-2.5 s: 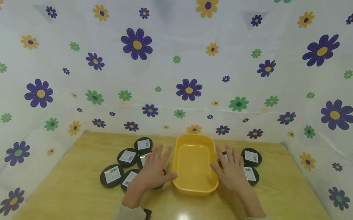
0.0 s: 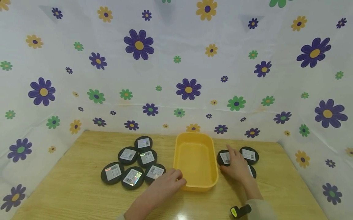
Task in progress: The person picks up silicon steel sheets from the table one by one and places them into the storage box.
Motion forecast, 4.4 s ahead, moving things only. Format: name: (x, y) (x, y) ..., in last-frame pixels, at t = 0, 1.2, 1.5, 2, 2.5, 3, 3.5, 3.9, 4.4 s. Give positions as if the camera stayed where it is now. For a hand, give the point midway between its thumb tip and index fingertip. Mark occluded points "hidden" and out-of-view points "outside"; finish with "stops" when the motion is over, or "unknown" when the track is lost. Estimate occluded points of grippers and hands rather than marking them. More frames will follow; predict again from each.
black round sheet with white label: (226, 158) (225, 158) (225, 157) (225, 158) (229, 157) (223, 157) (215, 158) (209, 160) (200, 166)
right hand: (215, 152) (215, 152) (215, 151) (216, 152) (219, 151) (213, 151) (205, 154) (200, 156) (191, 161)

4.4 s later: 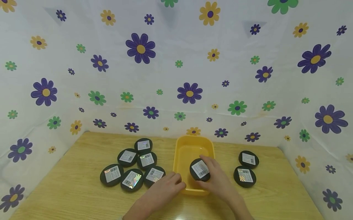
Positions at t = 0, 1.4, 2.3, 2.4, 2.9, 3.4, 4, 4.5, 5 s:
black round sheet with white label: (200, 169) (192, 176) (191, 177) (191, 177) (190, 177) (189, 178) stops
right hand: (191, 165) (183, 170) (182, 172) (182, 172) (182, 172) (182, 173) (182, 173) (182, 173) (184, 172)

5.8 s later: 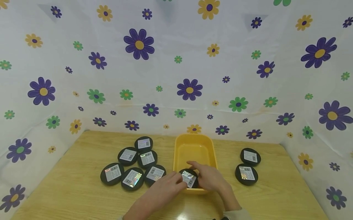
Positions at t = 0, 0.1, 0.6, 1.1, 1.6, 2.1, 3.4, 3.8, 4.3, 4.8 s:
right hand: (186, 166) (186, 166) (187, 164) (188, 160) (198, 156) (210, 154) (237, 162) (238, 164) (236, 170) (236, 169)

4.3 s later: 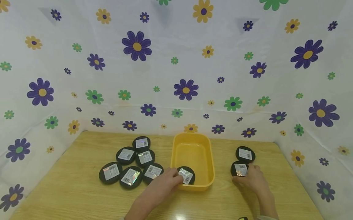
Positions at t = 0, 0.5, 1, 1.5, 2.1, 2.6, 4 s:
black round sheet with white label: (241, 170) (241, 170) (241, 170) (241, 169) (240, 165) (237, 163) (218, 164)
right hand: (232, 168) (232, 167) (230, 167) (232, 165) (231, 162) (228, 159) (210, 160)

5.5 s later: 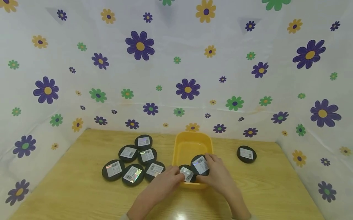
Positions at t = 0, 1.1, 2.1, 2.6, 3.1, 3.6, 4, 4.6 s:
black round sheet with white label: (201, 165) (190, 168) (188, 168) (187, 169) stops
right hand: (194, 161) (183, 165) (181, 163) (183, 160) stops

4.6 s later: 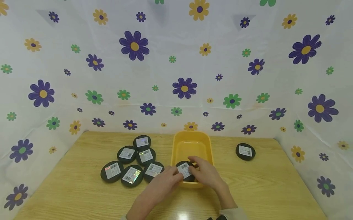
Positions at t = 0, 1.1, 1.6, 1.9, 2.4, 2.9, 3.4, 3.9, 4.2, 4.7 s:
right hand: (182, 159) (200, 152) (220, 149) (229, 150) (239, 153) (240, 157) (238, 156) (237, 152) (238, 149) (237, 148)

